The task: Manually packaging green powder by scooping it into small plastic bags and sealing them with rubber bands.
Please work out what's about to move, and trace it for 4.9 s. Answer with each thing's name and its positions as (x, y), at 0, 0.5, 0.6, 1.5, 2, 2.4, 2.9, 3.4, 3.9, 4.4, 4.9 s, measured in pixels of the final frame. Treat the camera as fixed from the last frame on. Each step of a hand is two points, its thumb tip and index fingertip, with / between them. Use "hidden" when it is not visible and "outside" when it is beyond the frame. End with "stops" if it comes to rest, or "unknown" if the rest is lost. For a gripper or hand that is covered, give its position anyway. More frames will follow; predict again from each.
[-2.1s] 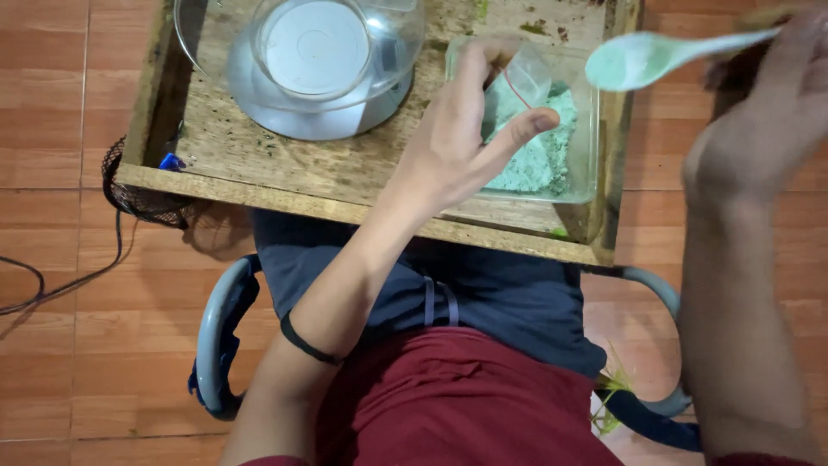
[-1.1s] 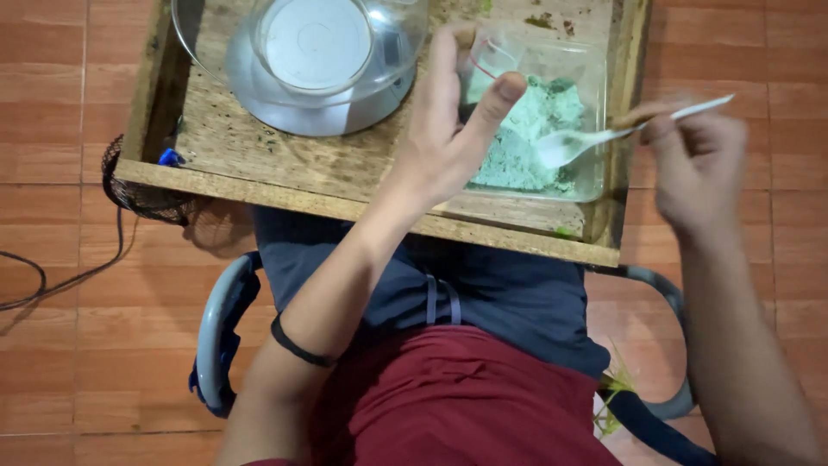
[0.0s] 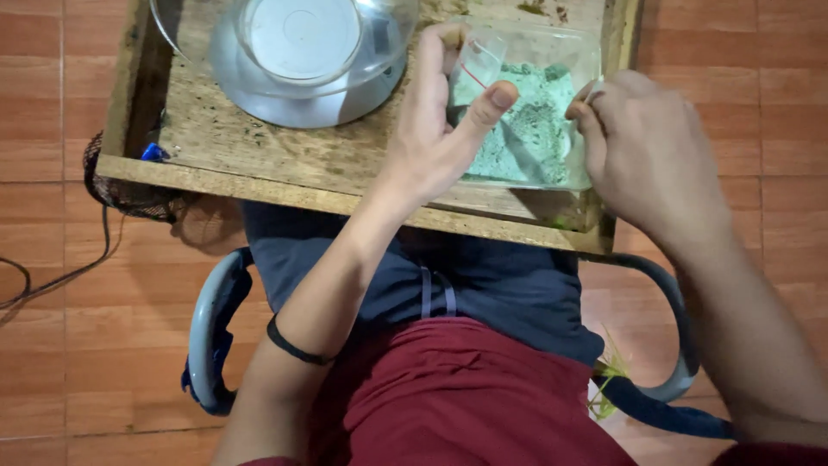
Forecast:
white plastic spoon: (589, 98) (624, 115) (624, 114) (674, 63) (613, 75) (577, 91) stops
small clear zip bag with red strip: (474, 73) (495, 86) (505, 96) (555, 86) (533, 36) (508, 51) (541, 84) (553, 104) (509, 93) (501, 96) (490, 92)
left hand: (502, 91)/(478, 49) (518, 112)/(487, 59) (527, 126)/(494, 78) (593, 121)/(541, 65) (580, 56)/(519, 7) (556, 49)/(498, 24) (547, 123)/(527, 74) (551, 144)/(532, 136) (495, 113)/(491, 93) (505, 100)/(499, 75) (501, 99)/(494, 77)
right hand: (583, 109)/(584, 126) (655, 89)/(617, 105) (659, 88)/(624, 107) (712, 57)/(649, 46) (637, 64)/(621, 77) (614, 117)/(635, 55) (544, 117)/(564, 77) (546, 116)/(560, 92) (548, 93)/(590, 28) (537, 93)/(542, 69) (528, 93)/(528, 88)

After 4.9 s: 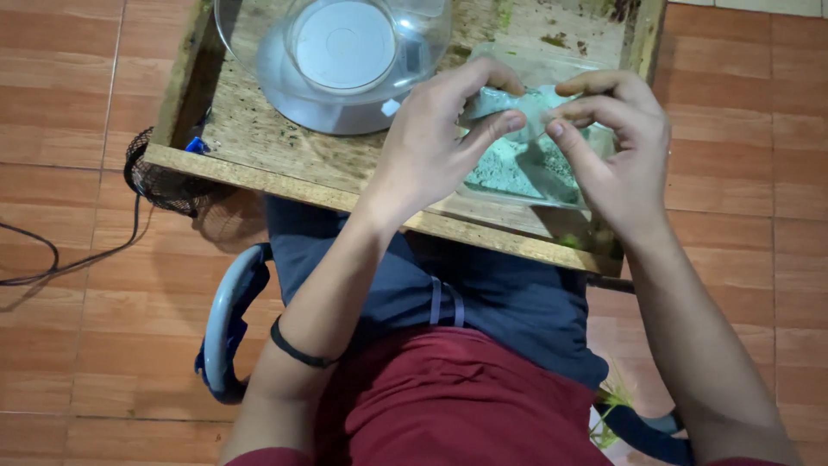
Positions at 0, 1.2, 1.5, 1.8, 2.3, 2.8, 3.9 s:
small clear zip bag with red strip: (515, 111) (495, 110) (518, 85) (550, 97) (565, 103) (557, 115) hidden
left hand: (525, 117)/(521, 97) (492, 152)/(487, 91) (524, 142)/(511, 92) (570, 150)/(539, 96) (579, 155)/(575, 101) (576, 148)/(579, 123) outside
right hand: (549, 115)/(550, 111) (524, 66)/(531, 72) (621, 3)/(587, 1) (652, 58)/(608, 26) (635, 46)/(612, 80) (611, 68)/(601, 68) outside

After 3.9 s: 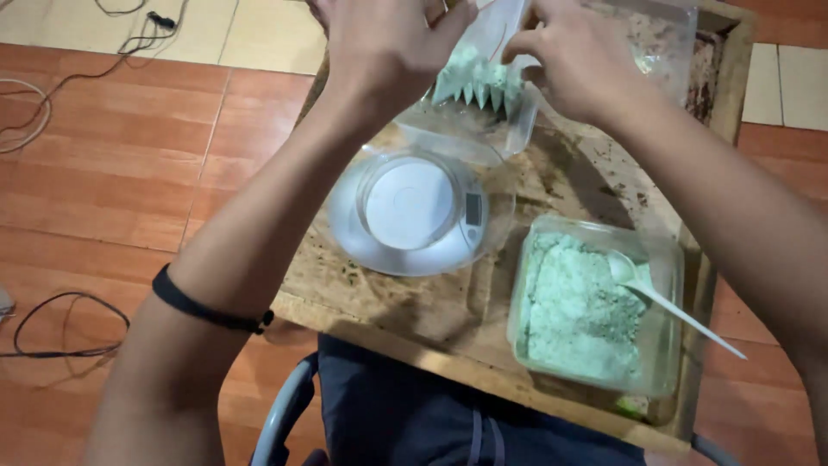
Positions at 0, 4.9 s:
left hand: (466, 4)/(410, 48) (517, 86)/(511, 48)
right hand: (531, 71)/(512, 63) (540, 57)/(553, 12)

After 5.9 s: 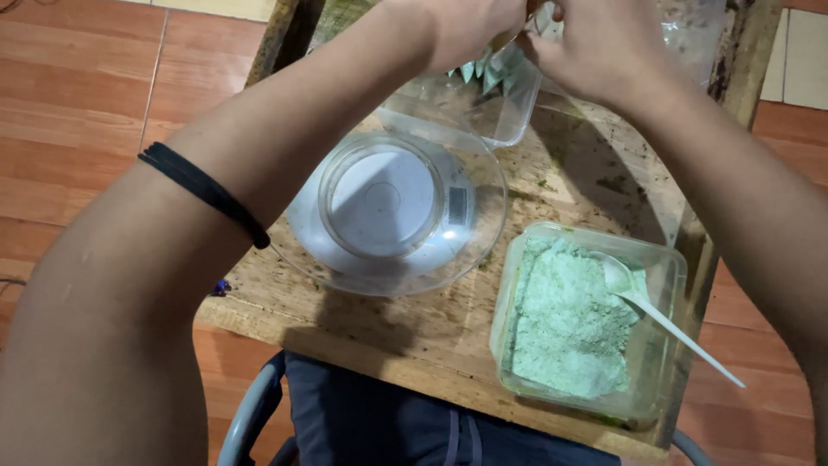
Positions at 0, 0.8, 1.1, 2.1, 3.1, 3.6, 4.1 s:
small clear zip bag with red strip: hidden hidden hidden hidden (631, 298) (619, 321) (612, 372)
left hand: (476, 23)/(474, 38) (485, 66)/(481, 39) (517, 39)/(477, 37) outside (624, 352)/(612, 348) (621, 405)/(612, 370) (579, 396)/(562, 428)

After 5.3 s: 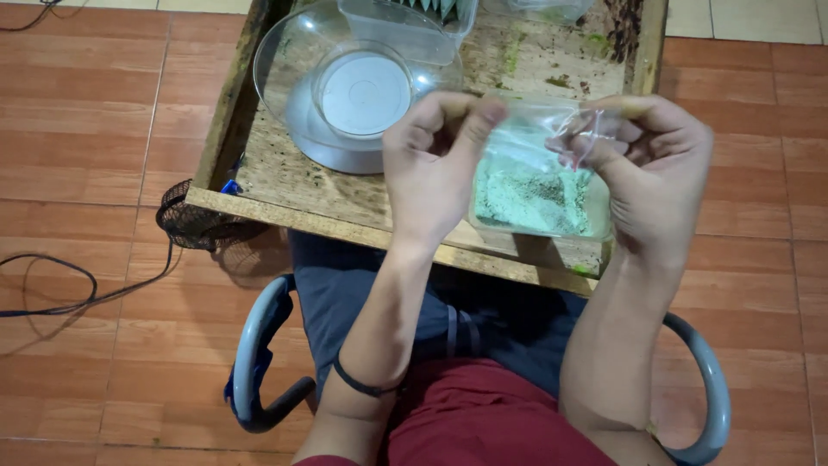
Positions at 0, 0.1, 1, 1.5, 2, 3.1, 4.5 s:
small clear zip bag with red strip: (543, 132) (547, 131) (553, 119) (559, 131) (548, 140) (550, 121) (530, 156)
left hand: (498, 109)/(495, 113) (495, 109)/(493, 122) (507, 129)/(505, 132) (557, 165)/(565, 101) (551, 152)/(547, 113) (527, 162)/(503, 134) (548, 193)/(544, 136)
right hand: (559, 139)/(582, 109) (561, 136)/(586, 113) (569, 125)/(599, 103) (554, 151)/(571, 107) (544, 145)/(578, 98) (614, 108)/(614, 112) (561, 180)/(564, 183)

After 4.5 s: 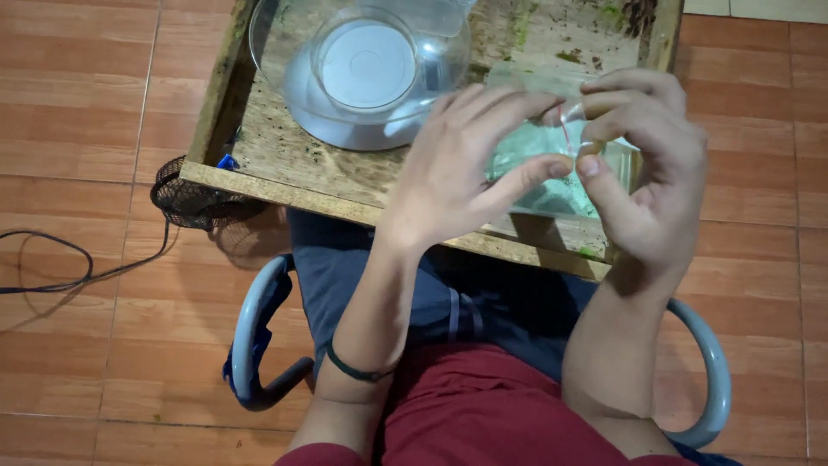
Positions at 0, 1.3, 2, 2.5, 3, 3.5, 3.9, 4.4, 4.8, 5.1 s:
white plastic spoon: (626, 144) (626, 144) (626, 144) (626, 144) (626, 144) (626, 144) (600, 109) (569, 170) (622, 184) (600, 165)
small clear zip bag with red strip: (543, 129) (551, 104) (555, 91) (562, 106) (556, 106) (490, 108) (482, 111) stops
left hand: (563, 168)/(559, 108) (472, 76)/(464, 34) (507, 106)/(475, 50) (564, 142)/(568, 77) (561, 121)/(562, 83) (527, 115)/(503, 66) (522, 122)/(498, 71) (517, 119)/(497, 79) (523, 121)/(504, 81) (525, 121)/(506, 81)
right hand: (576, 154)/(578, 159) (613, 89)/(613, 109) (620, 89)/(617, 107) (582, 104)/(589, 113) (572, 99)/(581, 113) (650, 155)/(673, 145) (609, 110)/(597, 109) (618, 167)/(590, 172) (667, 182)/(629, 189) (639, 162)/(607, 170)

